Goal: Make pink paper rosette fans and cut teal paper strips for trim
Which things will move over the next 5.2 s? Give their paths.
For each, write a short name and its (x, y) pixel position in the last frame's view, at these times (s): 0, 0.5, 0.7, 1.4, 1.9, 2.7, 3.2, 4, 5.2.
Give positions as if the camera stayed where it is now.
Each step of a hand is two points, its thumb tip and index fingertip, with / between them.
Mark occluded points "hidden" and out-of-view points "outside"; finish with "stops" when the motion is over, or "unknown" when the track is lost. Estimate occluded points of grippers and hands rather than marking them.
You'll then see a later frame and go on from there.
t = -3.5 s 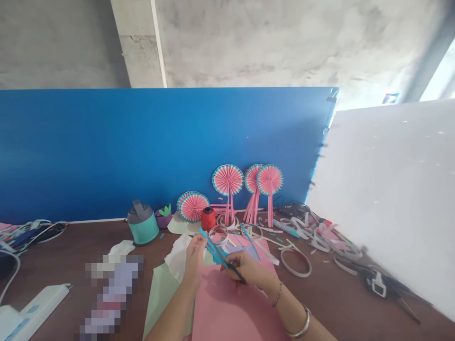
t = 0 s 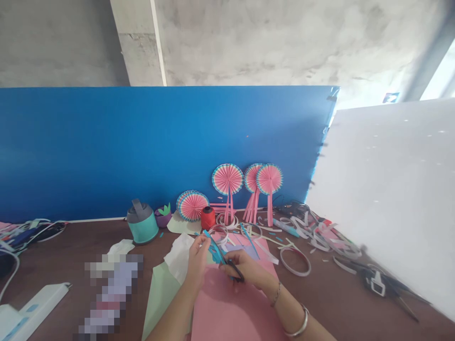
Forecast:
black-handled scissors: (229, 261) (229, 262) (229, 262) (228, 261) (229, 261) (252, 242) stops
teal paper strip: (211, 240) (211, 240) (211, 240) (213, 240) (214, 241) (204, 232) (203, 234) (221, 294) (209, 276)
left hand: (209, 238)/(207, 246) (209, 238)/(207, 247) (210, 239)/(207, 247) (213, 240)/(209, 248) (215, 242)/(212, 249) (202, 232)/(198, 236) (201, 231)/(197, 235) (217, 275)/(215, 280) (200, 257)/(202, 251)
right hand: (218, 271)/(225, 274) (217, 272)/(224, 274) (217, 273)/(223, 273) (216, 272)/(224, 272) (215, 272)/(224, 271) (255, 247)/(253, 243) (261, 238)/(254, 235) unknown

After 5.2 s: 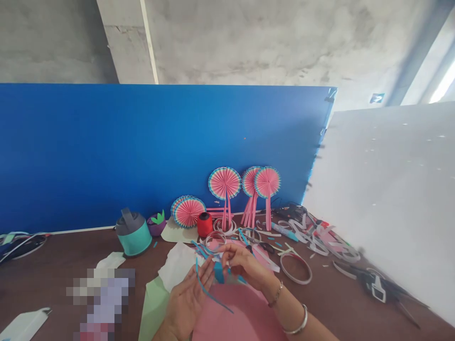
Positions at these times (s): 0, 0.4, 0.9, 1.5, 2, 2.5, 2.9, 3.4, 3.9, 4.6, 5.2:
teal paper strip: (208, 295) (200, 268) (207, 257) (212, 265) (213, 276) (215, 283) stops
left hand: (197, 272)/(199, 266) (192, 263)/(190, 260) (191, 261)/(191, 255) (192, 263)/(191, 252) (199, 273)/(196, 278) (199, 281)/(199, 285) (195, 282)/(198, 287) (194, 283)/(197, 288) (194, 282)/(197, 288) (193, 283)/(197, 288) (187, 288)/(195, 279)
right hand: (231, 265)/(220, 252) (218, 255)/(214, 272) (220, 267)/(230, 271) (226, 265)/(230, 271) (232, 275)/(231, 281) (237, 283)/(230, 287) stops

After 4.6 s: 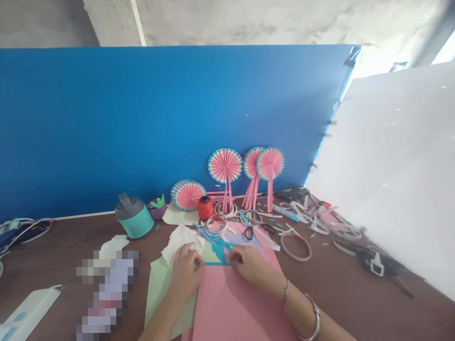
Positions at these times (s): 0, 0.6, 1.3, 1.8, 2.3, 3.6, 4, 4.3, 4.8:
teal paper strip: (218, 264) (217, 263) (218, 265) (220, 264) (217, 263) (207, 268) (204, 272) stops
short teal paper strip: hidden hidden hidden hidden hidden hidden (235, 258) (246, 247) (245, 254)
left hand: (196, 262)/(199, 266) (190, 267)/(197, 259) (223, 284)/(234, 276) (220, 284)/(232, 274) (217, 279)/(227, 278) (226, 289)/(235, 287) (223, 289)/(233, 292) (225, 283)/(234, 284) (228, 273)/(232, 279)
right hand: (239, 263)/(230, 263) (238, 263)/(230, 263) (238, 265)/(230, 263) (249, 263)/(243, 257) (245, 244)/(240, 246) (243, 241)/(240, 244) (243, 259)/(233, 255) (254, 238)/(250, 231) (255, 245)/(251, 238)

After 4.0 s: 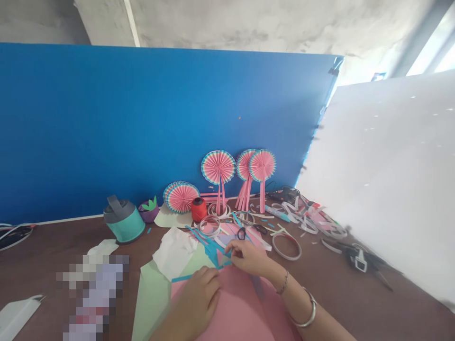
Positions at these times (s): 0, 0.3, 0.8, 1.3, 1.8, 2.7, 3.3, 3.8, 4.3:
short teal paper strip: (227, 260) (238, 248) (237, 255) (220, 270) (225, 264) (226, 266) (228, 265) stops
left hand: (215, 291)/(225, 294) (217, 285)/(226, 285) (220, 275)/(224, 281) (214, 278)/(219, 283) (217, 280)/(226, 279) (217, 281)/(226, 277) (221, 284)/(227, 269) stops
right hand: (236, 260)/(226, 256) (246, 239)/(242, 232) (247, 246)/(243, 239) (228, 274)/(219, 276) (235, 262)/(235, 266) (237, 265)/(239, 268) (238, 266)/(238, 270) (248, 261)/(253, 262) (249, 263)/(252, 265)

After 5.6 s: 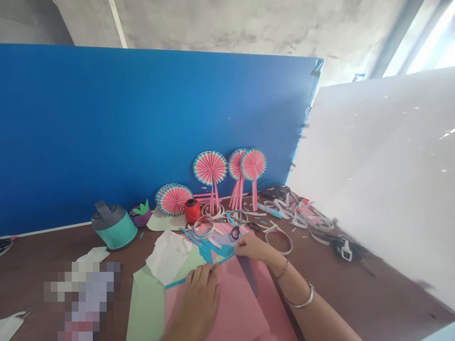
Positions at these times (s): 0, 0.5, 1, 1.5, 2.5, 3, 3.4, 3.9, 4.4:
teal paper strip: (188, 278) (185, 276) (185, 277) (185, 277) (187, 277) (192, 272) (191, 273) (197, 270) (206, 268)
thin teal strip with white backing: hidden hidden hidden hidden (242, 226) (248, 225) (248, 225) (252, 219) (204, 240)
left hand: (215, 284)/(220, 269) (204, 283)/(213, 263) (206, 283)/(214, 262) (206, 283)/(215, 262) (203, 286)/(220, 270) (207, 287)/(222, 278) (209, 290)/(226, 274) (224, 293)/(233, 284) (185, 247)/(198, 239)
right hand: (238, 253)/(243, 256) (233, 249)/(233, 255) (238, 253)/(235, 256) (237, 250)/(234, 253) (241, 227)/(234, 220) (264, 225)/(259, 225) (265, 226)/(260, 225) (266, 211)/(264, 211) (215, 243)/(211, 239)

